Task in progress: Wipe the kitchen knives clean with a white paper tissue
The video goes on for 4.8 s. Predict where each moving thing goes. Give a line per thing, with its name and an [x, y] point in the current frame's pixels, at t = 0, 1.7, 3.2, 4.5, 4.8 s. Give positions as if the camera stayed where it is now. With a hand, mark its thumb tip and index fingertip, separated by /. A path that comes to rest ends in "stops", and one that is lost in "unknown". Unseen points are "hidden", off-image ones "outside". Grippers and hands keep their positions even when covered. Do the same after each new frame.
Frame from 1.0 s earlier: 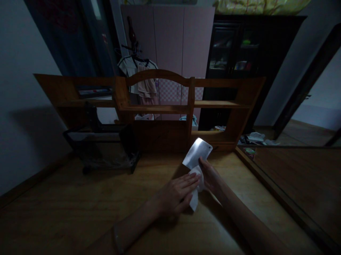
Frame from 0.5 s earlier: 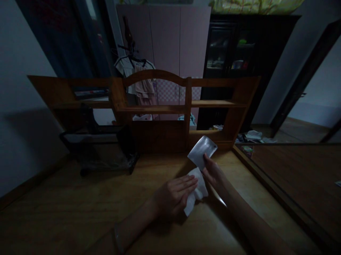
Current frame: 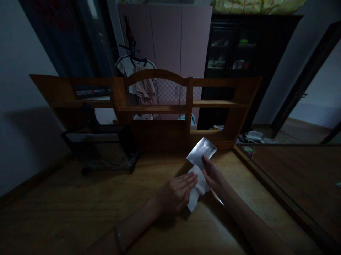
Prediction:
white paper tissue: [197, 187] [200, 174] [199, 172] [197, 179] [195, 179]
left hand: [189, 194]/[200, 182] [190, 195]/[201, 184] [191, 191]/[200, 180] [188, 187]/[198, 180] [186, 187]/[196, 179]

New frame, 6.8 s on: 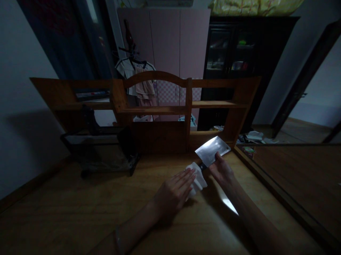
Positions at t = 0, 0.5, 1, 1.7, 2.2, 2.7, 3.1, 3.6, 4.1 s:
steel cleaver with black handle: [209, 154] [202, 157] [206, 156] [194, 160] [199, 159] [201, 158] [191, 156] [171, 155] [172, 155]
white paper tissue: [196, 178] [196, 175] [195, 178] [190, 188] [194, 193] [191, 186] [187, 188] [177, 181] [177, 179]
left hand: [189, 190]/[198, 177] [190, 192]/[199, 179] [188, 194]/[198, 181] [186, 180]/[187, 163] [191, 187]/[198, 172] [188, 185]/[196, 172] [184, 183]/[183, 162] [171, 166]/[181, 170] [166, 161]/[181, 163]
right hand: [215, 152]/[213, 148] [207, 155]/[203, 154] [212, 153]/[208, 151] [197, 160]/[191, 160] [202, 157]/[197, 155] [203, 155]/[199, 154] [191, 165]/[188, 162] [184, 173]/[183, 168] [188, 170]/[190, 171]

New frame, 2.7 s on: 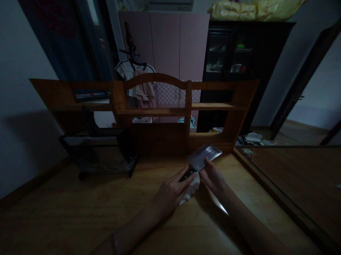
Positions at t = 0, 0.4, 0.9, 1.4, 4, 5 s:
steel cleaver with black handle: [200, 160] [191, 158] [171, 157] [171, 157] [173, 166] [175, 172]
white paper tissue: [191, 188] [187, 191] [176, 183] [177, 182] [179, 197] [181, 211]
left hand: [187, 187]/[195, 174] [184, 185]/[182, 164] [170, 168]/[181, 172] [166, 163]/[181, 165] [178, 180]/[180, 173] [175, 173]/[177, 171]
right hand: [203, 157]/[198, 155] [190, 167]/[187, 164] [184, 176]/[183, 170] [187, 172]/[190, 173] [200, 252]/[191, 219] [184, 232]/[168, 208]

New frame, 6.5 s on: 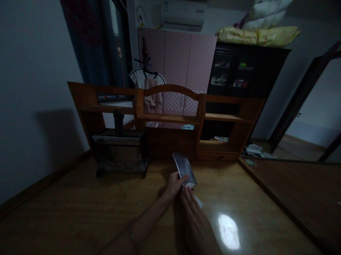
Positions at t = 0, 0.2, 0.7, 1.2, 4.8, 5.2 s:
white paper tissue: [193, 196] [193, 196] [199, 214] [196, 203] [184, 201] [184, 205]
right hand: [194, 216]/[182, 194] [192, 215]/[181, 194] [196, 232]/[185, 216] [192, 220]/[182, 200] [189, 220]/[176, 200] [189, 228]/[177, 207]

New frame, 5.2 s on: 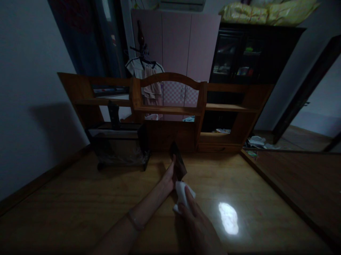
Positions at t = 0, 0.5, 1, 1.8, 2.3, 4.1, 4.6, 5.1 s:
white paper tissue: [183, 197] [186, 188] [196, 196] [190, 205] [187, 196] hidden [186, 193] [191, 211]
left hand: [176, 157]/[181, 162] [180, 157]/[179, 162] [177, 160]/[176, 158] [173, 161]/[172, 159] [174, 160]/[172, 157] [177, 157]/[176, 152] [178, 158]/[178, 154] [179, 158]/[179, 155]
right hand: [189, 218]/[177, 198] [197, 212]/[191, 186] [207, 219]/[198, 195] [204, 231]/[188, 208] [198, 222]/[183, 202] unknown

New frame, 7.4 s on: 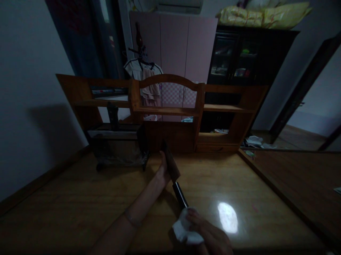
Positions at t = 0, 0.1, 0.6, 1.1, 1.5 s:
steel cleaver with black handle: [173, 168] [172, 175] [159, 172] [162, 173] [162, 174]
white paper tissue: [186, 228] [191, 220] [171, 193] [178, 224] [181, 229]
left hand: [165, 152]/[171, 161] [165, 154]/[168, 163] [168, 158]/[172, 156] stops
right hand: [202, 236]/[190, 221] [206, 227]/[198, 208] [183, 212]/[174, 188] [188, 240]/[175, 224] [196, 243]/[183, 224]

